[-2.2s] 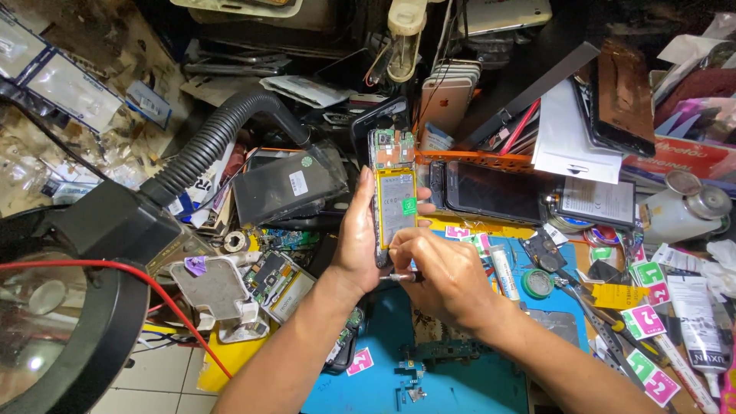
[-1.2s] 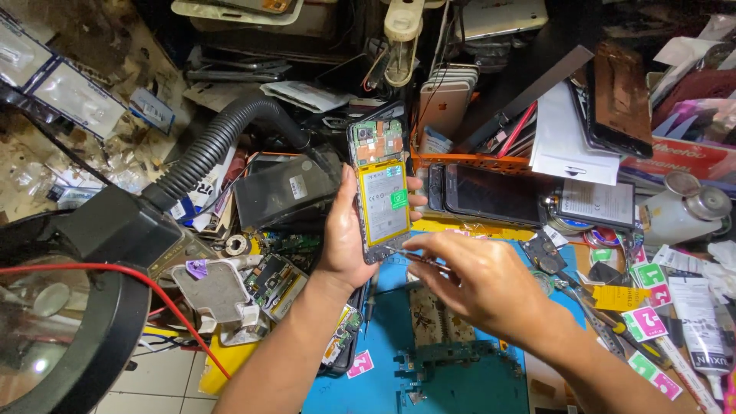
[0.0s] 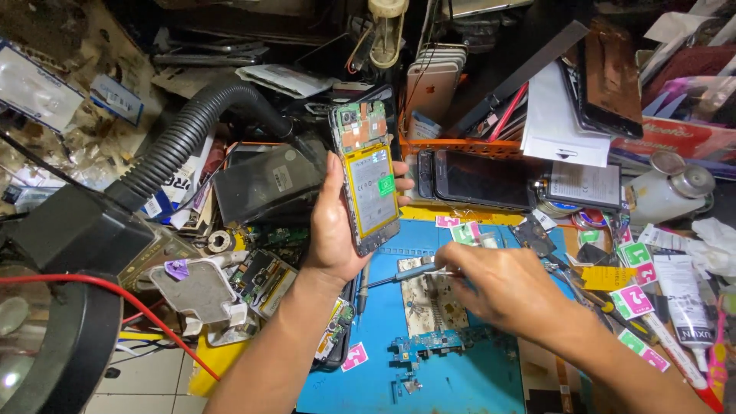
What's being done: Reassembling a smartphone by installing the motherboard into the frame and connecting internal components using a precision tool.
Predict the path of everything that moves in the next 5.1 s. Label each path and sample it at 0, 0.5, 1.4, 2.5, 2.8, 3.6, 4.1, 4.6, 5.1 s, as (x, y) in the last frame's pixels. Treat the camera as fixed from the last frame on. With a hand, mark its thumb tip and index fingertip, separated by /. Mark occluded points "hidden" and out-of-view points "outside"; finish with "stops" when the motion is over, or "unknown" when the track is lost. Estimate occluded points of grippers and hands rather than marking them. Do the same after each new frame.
opened smartphone with yellow-edged battery: (368, 176) (351, 175) (342, 170) (339, 171) (340, 170) (345, 172) (347, 173) (353, 172) (363, 177)
silver precision screwdriver: (443, 273) (445, 285) (416, 253) (405, 237) hidden hidden (418, 275) (545, 283) (575, 296)
thin tool with blue-grey handle: (408, 274) (408, 274) (408, 274) (408, 274) (408, 274) (408, 274) (394, 290) (553, 259) (592, 320)
left hand: (330, 160)/(380, 146) (312, 159)/(372, 147) (306, 161)/(345, 138) (307, 163)/(340, 136) (308, 163)/(344, 141) (312, 164)/(350, 143) (314, 164)/(351, 142) (313, 162)/(370, 144) (321, 161)/(387, 146)
right hand: (453, 282)/(447, 269) (449, 282)/(449, 279) (427, 256)/(424, 249) (408, 247)/(407, 236) (401, 249)/(398, 244) (430, 244)/(408, 244) (425, 283)/(419, 278) (536, 291)/(532, 253) (557, 318)/(567, 283)

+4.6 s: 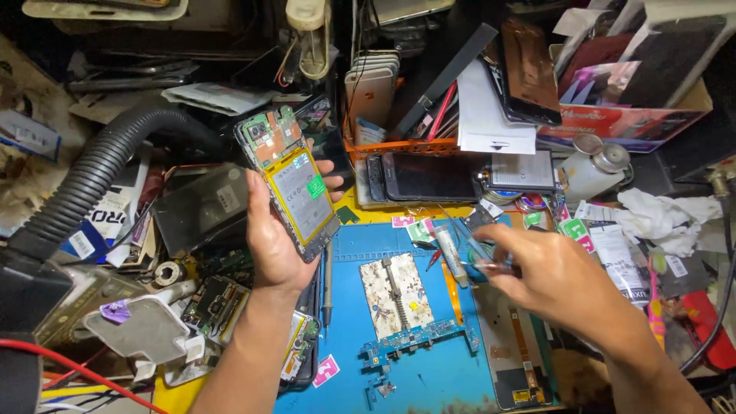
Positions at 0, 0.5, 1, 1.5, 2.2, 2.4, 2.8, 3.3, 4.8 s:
opened smartphone with yellow-edged battery: (292, 183) (304, 187) (311, 191) (316, 187) (327, 191) (331, 191) (324, 189) stops
silver precision screwdriver: (492, 266) (521, 274) (360, 273) (343, 266) (344, 268) (343, 266) (344, 264) (354, 261) (345, 262)
thin tool with blue-grey handle: (473, 245) (500, 294) stops
left hand: (248, 178)/(306, 154) (257, 175)/(325, 154) (265, 177)/(335, 156) (278, 187)/(345, 180) (295, 198)/(353, 188) (301, 199)/(358, 191) (293, 191)/(351, 187) stops
right hand: (486, 275)/(478, 239) (509, 297)/(514, 263) (344, 275)/(341, 259) (344, 276)/(342, 267) (347, 277)/(353, 282) (360, 264)/(352, 263) (336, 268)/(371, 270) (335, 281)/(373, 255) (348, 264)/(362, 260)

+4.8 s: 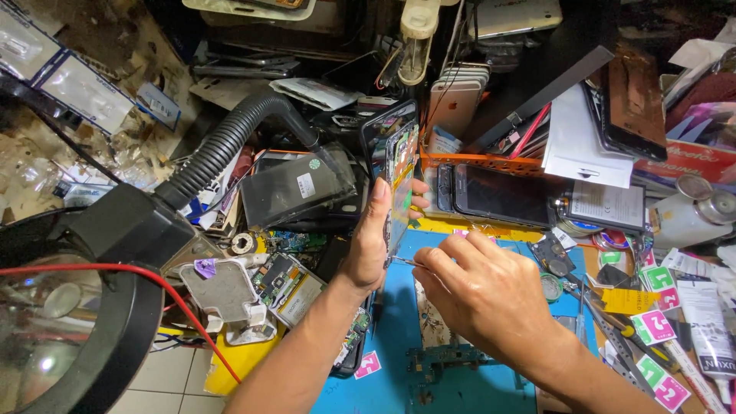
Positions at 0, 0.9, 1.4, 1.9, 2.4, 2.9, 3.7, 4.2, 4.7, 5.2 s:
opened smartphone with yellow-edged battery: (400, 190) (397, 191) (372, 186) (374, 184) (384, 191) (385, 190) (390, 192) (389, 190) (397, 193) (401, 193)
silver precision screwdriver: (414, 265) (423, 265) (426, 230) (441, 226) (418, 277) (420, 279) (408, 276) (405, 271) stops
left hand: (376, 185)/(425, 191) (376, 180)/(415, 176) (347, 176)/(388, 163) (342, 174)/(391, 159) (343, 171)/(414, 157) (345, 171)/(413, 158) (350, 175)/(414, 163) (352, 174)/(414, 164) (368, 186)/(422, 192) (375, 189)/(424, 194)
right hand: (416, 267)/(431, 266) (402, 264)/(417, 261) (426, 252)/(430, 243) (436, 240)/(435, 228) (410, 285)/(410, 272) (409, 283)/(409, 272) (407, 287)/(409, 276) (407, 283)/(408, 273) (412, 269)/(411, 265) (412, 264)/(420, 274)

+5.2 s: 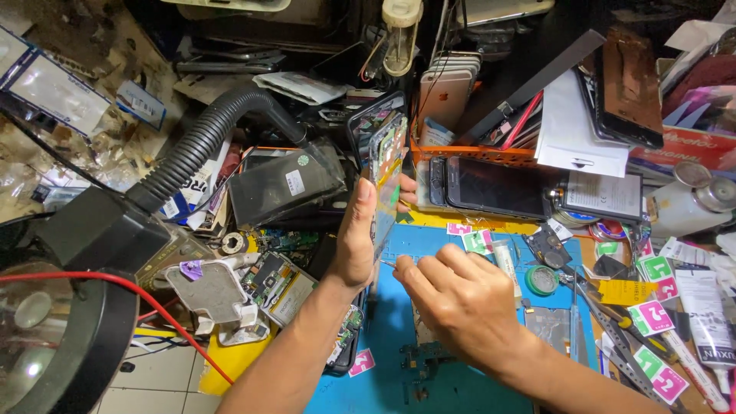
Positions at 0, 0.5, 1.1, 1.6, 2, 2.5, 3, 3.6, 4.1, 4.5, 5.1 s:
opened smartphone with yellow-edged battery: (388, 189) (387, 188) (384, 188) (384, 189) (384, 189) (374, 186) (375, 184) (371, 187) (375, 189) (394, 192) (389, 191)
silver precision screwdriver: (396, 266) (401, 267) (398, 264) (408, 269) (408, 268) (421, 249) (422, 255) (425, 266) (414, 269) (405, 263) (403, 262)
left hand: (360, 186)/(412, 188) (359, 185)/(409, 189) (357, 180)/(411, 187) (356, 181)/(411, 187) (355, 179)/(411, 186) (347, 179)/(394, 172) (348, 181)/(398, 176) (331, 168)/(399, 152) (335, 170)/(403, 156) (364, 188)/(420, 192) (359, 183)/(414, 190)
right hand: (400, 260)/(408, 271) (414, 251)/(417, 277) (402, 265)/(438, 283) (400, 276)/(419, 266) (395, 284)/(419, 266) (432, 258)/(428, 251) (431, 255)/(419, 251) (417, 276)/(409, 255) (410, 276)/(407, 259) (409, 276)/(423, 277) (402, 263)/(424, 273)

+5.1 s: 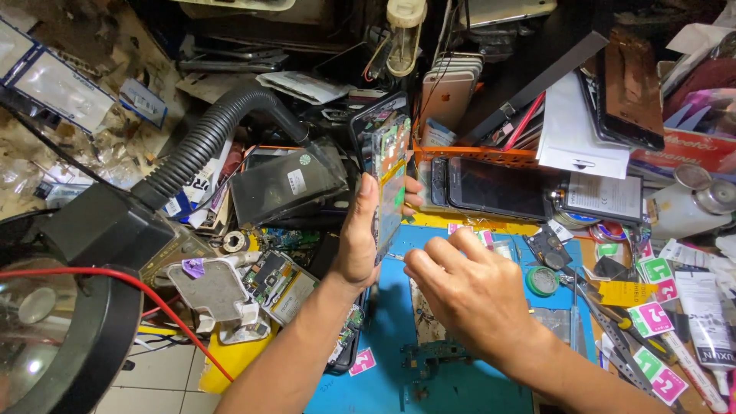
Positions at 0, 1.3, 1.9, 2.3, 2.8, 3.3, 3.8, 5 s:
opened smartphone with yellow-edged battery: (391, 189) (390, 188) (379, 185) (380, 185) (375, 186) (382, 186) (388, 191) (393, 193)
silver precision screwdriver: (404, 259) (408, 258) (431, 240) (423, 243) (411, 248) (408, 253) stops
left hand: (362, 180)/(416, 187) (361, 176)/(415, 186) (353, 179)/(398, 174) (354, 177)/(399, 170) (339, 164)/(401, 152) (347, 171)/(406, 157) (357, 179)/(416, 190) (366, 182)/(418, 190)
right hand: (403, 260)/(424, 270) (407, 261)/(428, 262) (442, 246)/(434, 240) (438, 252)/(426, 246) (416, 252)/(412, 251) (409, 260)/(414, 253) (421, 247)/(417, 255) (412, 256)/(449, 272)

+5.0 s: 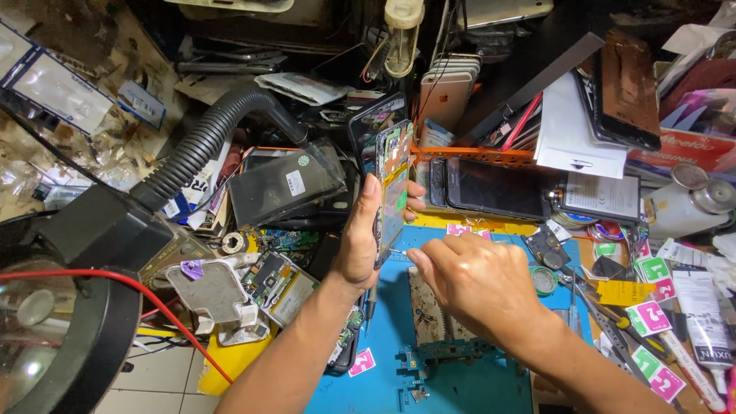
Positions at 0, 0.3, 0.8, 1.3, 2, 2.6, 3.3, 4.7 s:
opened smartphone with yellow-edged battery: (392, 192) (390, 192) (381, 188) (384, 188) (384, 189) (377, 189) (378, 190) (389, 184)
silver precision screwdriver: (407, 254) (406, 254) (444, 240) hidden hidden (418, 260) (413, 266) (420, 258)
left hand: (365, 181)/(417, 190) (363, 180)/(416, 191) (355, 180)/(401, 177) (357, 180)/(399, 172) (359, 181)/(401, 175) (339, 169)/(401, 156) (340, 171)/(406, 157) (360, 173)/(411, 158)
right hand: (411, 255)/(448, 271) (410, 256)/(435, 265) (450, 246)/(446, 235) (445, 257)/(433, 247) (445, 258)/(427, 246) (422, 269)/(416, 263) (413, 275)/(412, 266) (400, 267)/(440, 264)

